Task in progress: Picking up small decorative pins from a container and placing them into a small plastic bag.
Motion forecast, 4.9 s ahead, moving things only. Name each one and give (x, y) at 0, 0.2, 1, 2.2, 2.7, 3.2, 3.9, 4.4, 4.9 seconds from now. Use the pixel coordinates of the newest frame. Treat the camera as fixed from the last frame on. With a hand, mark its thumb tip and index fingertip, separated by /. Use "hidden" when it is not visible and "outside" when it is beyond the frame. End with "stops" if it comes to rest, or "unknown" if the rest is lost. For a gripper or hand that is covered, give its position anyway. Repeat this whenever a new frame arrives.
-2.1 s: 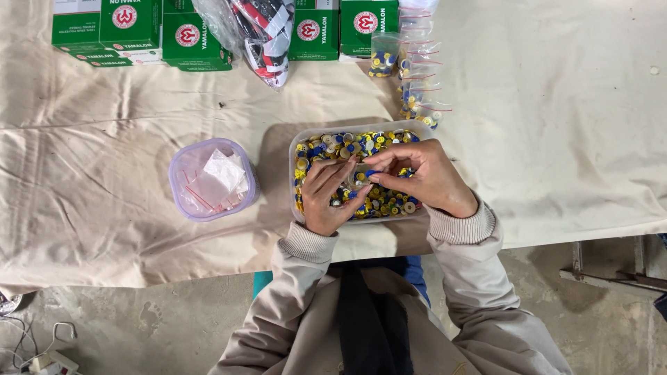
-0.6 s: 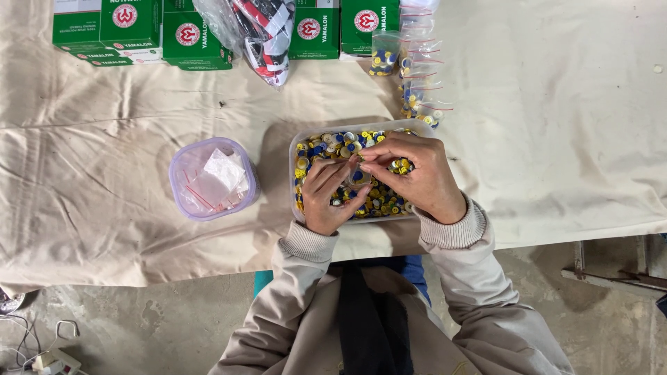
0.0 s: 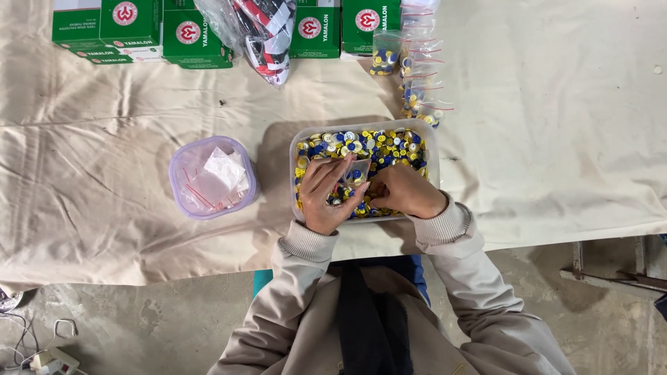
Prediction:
right hand: (368, 199)/(370, 195) (366, 197)/(366, 192) (372, 169)/(363, 157) (362, 189)/(366, 187) (376, 172)/(374, 166) (367, 172)/(369, 162) (369, 166)/(362, 159) (384, 160)/(375, 150) (373, 186)/(373, 181)

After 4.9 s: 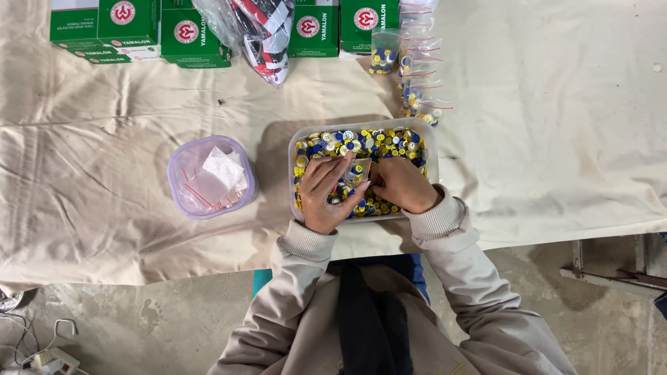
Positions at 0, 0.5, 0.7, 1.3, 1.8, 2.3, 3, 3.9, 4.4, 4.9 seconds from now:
small clear zip bag with blue and yellow buttons: (356, 172) (357, 172) (357, 174) (356, 172) (357, 171) (357, 171) (356, 173) (348, 168) (362, 141) (373, 137)
left hand: (366, 179)/(352, 151) (367, 178)/(353, 151) (368, 178)/(352, 152) (368, 179)/(354, 153) (367, 179)/(351, 151) (366, 180)/(352, 152) (366, 179)/(352, 152) (360, 176)/(342, 140) (381, 150)/(385, 134) (377, 118)/(367, 108)
right hand: (372, 184)/(373, 180) (393, 166)/(393, 158) (375, 173)/(373, 164) (367, 167)/(359, 160) (379, 186)/(381, 184) (377, 182)/(376, 179) (370, 169)/(370, 164) (358, 173)/(360, 170) (371, 142)/(371, 139) (384, 105)/(386, 67)

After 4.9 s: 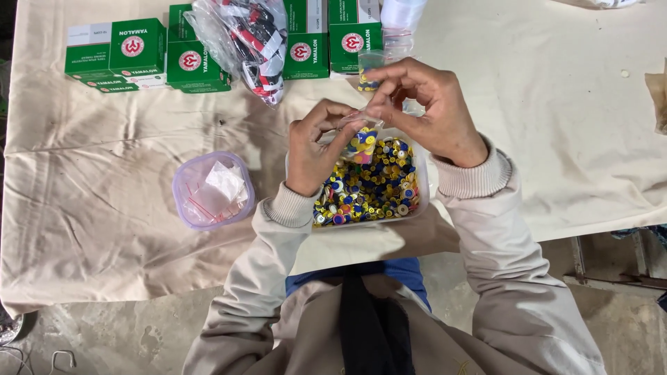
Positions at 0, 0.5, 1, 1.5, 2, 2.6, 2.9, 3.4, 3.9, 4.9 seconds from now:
small clear zip bag with blue and yellow buttons: (360, 140) (360, 109) (373, 79) (372, 82) (370, 76) stops
small clear zip bag: hidden hidden hidden hidden (188, 166) (315, 170) (336, 175) (333, 170) (329, 177) (343, 179)
left hand: (363, 124)/(354, 116) (358, 132)/(312, 72) (202, 182)/(194, 172) (212, 192)/(200, 181) (177, 165)/(173, 162) (320, 178)/(312, 189) (351, 190)/(334, 187) (327, 174)/(324, 185) (336, 181)/(332, 188) (327, 176)/(325, 171)
right hand: (367, 110)/(366, 78) (362, 89)/(362, 88) (372, 70)/(369, 69) (370, 77)/(366, 67) (411, 67)/(413, 60) (345, 189)/(339, 194) (344, 193)/(358, 198) (348, 172)/(350, 176) (358, 170)/(349, 171) (370, 180)/(366, 179)

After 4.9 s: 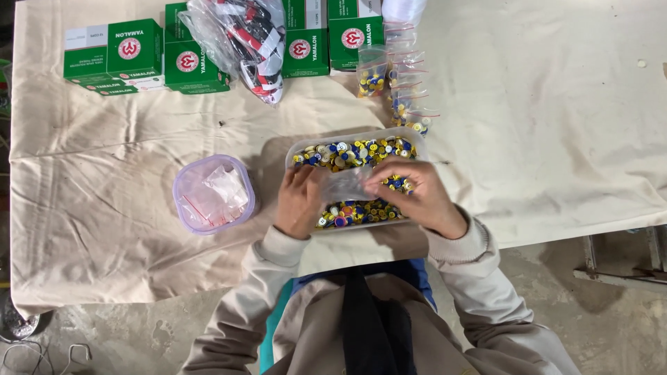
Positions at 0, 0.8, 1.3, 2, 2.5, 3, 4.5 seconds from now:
small clear zip bag: (344, 184) (353, 193) (352, 189) (358, 186) (336, 172) (339, 173) (342, 174)
left hand: (329, 180)/(325, 175) (363, 194)/(357, 172) (350, 183)/(358, 175) (364, 190)/(359, 171) (351, 182)/(327, 154) (355, 182)/(330, 154) (356, 184)/(333, 158)
right hand: (371, 188)/(366, 186) (370, 191)/(361, 194) (356, 187)/(357, 186) (353, 192)/(361, 178) (362, 193)/(362, 182) stops

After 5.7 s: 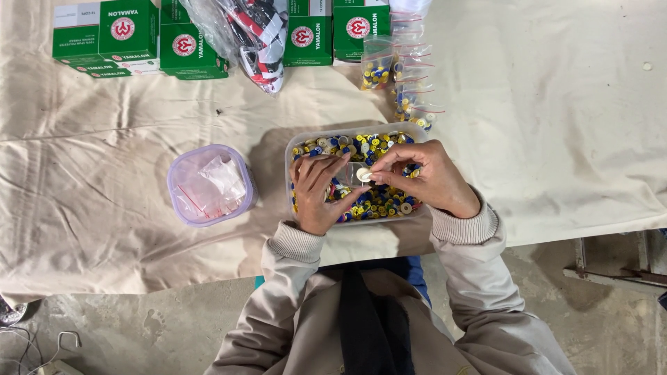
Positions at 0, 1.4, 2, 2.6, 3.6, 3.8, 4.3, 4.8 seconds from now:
small clear zip bag: (352, 174) (344, 169) (344, 169) (349, 173) (333, 169) (334, 169) (335, 169) (349, 172)
pink button: hidden hidden hidden (369, 174) (331, 175) (331, 175) (332, 175) hidden
left hand: (367, 183)/(350, 153) (355, 176)/(337, 155) (356, 177)/(338, 154) (362, 180)/(346, 155) (349, 174)/(324, 154) (349, 173)/(325, 154) (350, 175)/(327, 156) (360, 179)/(344, 153)
right hand: (374, 176)/(369, 169) (345, 193)/(352, 189) (343, 193)/(351, 191) (373, 178)/(370, 175) (347, 181)/(349, 177) (341, 180)/(345, 180) (346, 183)/(349, 179) (367, 172)/(366, 159)

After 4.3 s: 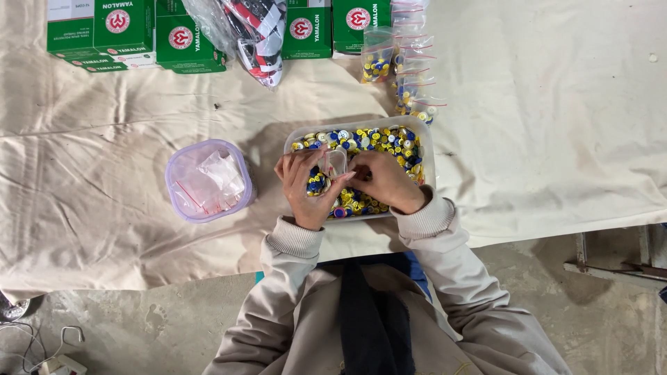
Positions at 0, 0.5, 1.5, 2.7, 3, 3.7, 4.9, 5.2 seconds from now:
small clear zip bag: (335, 164) (349, 167) (340, 164) (344, 166) (342, 164) (342, 164) (347, 167) (347, 167)
left hand: (350, 169)/(326, 150) (360, 173)/(343, 147) (356, 172)/(333, 148) (358, 172)/(342, 148) (359, 171)/(335, 146) (358, 172)/(335, 146) (357, 173)/(344, 150) (359, 172)/(344, 147)
right hand: (346, 178)/(349, 174) (367, 167)/(366, 153) (351, 180)/(355, 180) (352, 164)/(349, 156) (371, 141)/(365, 132) (365, 190)/(364, 183) (360, 162)/(359, 155) (361, 163)/(358, 159)

